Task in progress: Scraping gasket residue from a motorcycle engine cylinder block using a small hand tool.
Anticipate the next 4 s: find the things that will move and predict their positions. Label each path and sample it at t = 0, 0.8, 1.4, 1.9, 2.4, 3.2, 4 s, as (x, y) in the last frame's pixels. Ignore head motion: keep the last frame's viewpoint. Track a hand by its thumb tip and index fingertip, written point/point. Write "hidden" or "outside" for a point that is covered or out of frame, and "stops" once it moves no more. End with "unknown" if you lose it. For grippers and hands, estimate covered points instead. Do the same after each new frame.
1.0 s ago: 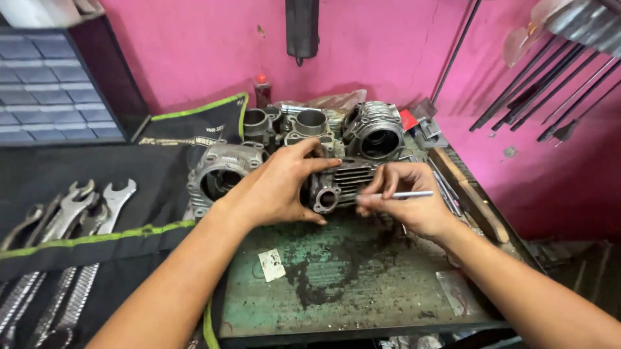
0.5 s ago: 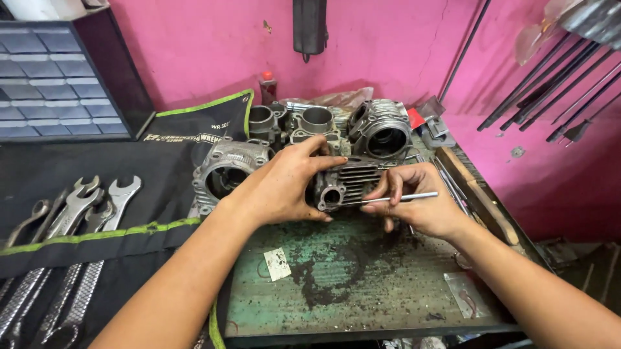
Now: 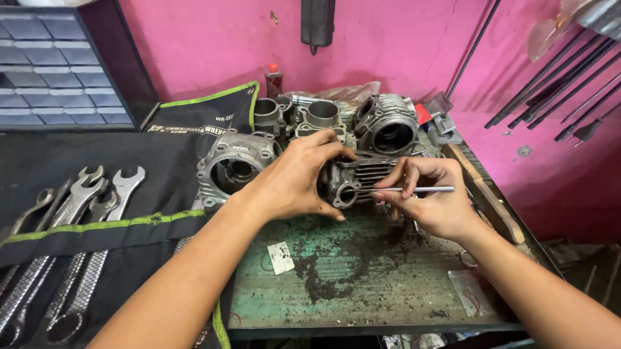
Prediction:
thin metal scraper tool: (406, 190) (406, 209) (401, 217) (407, 201) (402, 207) (411, 196) (411, 201)
right hand: (375, 199)/(406, 201) (372, 213)/(405, 220) (394, 219)/(398, 226) (380, 207)/(399, 216) (376, 213)/(394, 217) (376, 201)/(400, 203) (373, 200)/(400, 206)

